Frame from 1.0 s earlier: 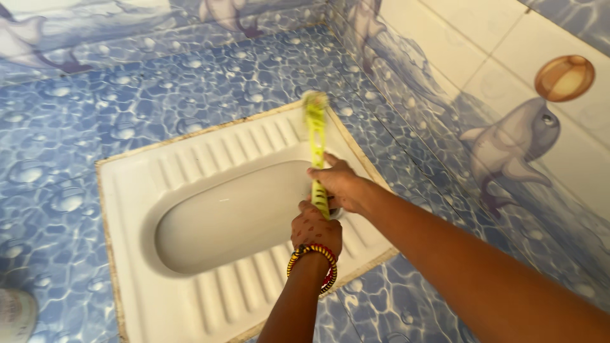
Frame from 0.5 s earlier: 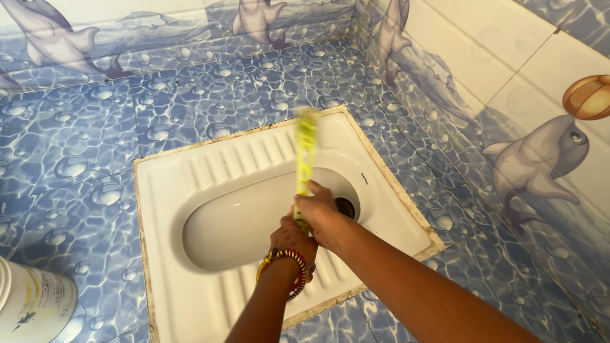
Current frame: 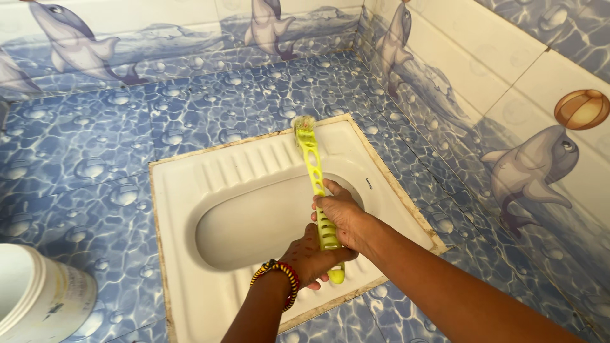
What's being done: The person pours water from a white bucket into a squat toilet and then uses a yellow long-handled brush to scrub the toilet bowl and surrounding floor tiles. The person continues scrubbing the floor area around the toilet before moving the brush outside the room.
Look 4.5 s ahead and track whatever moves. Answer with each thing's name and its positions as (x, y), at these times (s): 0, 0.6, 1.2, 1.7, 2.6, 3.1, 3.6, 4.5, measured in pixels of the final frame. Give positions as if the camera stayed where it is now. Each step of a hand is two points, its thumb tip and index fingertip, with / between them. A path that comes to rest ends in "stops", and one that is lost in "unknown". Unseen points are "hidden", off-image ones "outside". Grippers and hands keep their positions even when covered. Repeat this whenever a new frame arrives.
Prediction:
yellow long-handled brush: (317, 191) (262, 203) (174, 188) (86, 216) hidden hidden hidden hidden
left hand: (355, 257)/(327, 240) (307, 277)/(287, 243) (109, 184)/(141, 226) (20, 238)/(24, 203) unknown
right hand: (313, 201)/(323, 181) (247, 214)/(252, 215) (164, 215)/(166, 193) (5, 268)/(22, 232) unknown

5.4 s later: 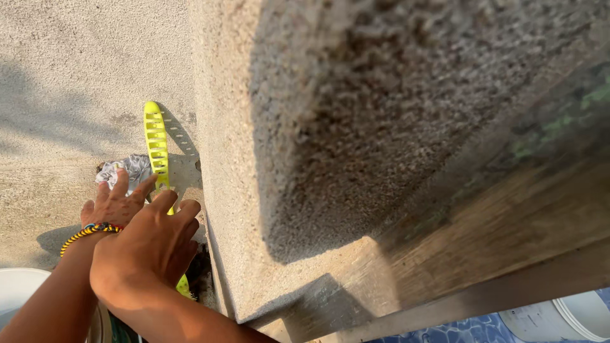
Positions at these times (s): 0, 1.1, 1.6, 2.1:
crumpled grey cloth: (127, 171) (126, 164) (64, 199) (183, 240)
left hand: (171, 226)/(169, 194) (142, 177)/(104, 168) (77, 139)/(64, 155) (171, 177)/(162, 190)
right hand: (132, 249)/(182, 217) (128, 227)/(153, 212) (86, 242)/(128, 199) (182, 235)/(199, 237)

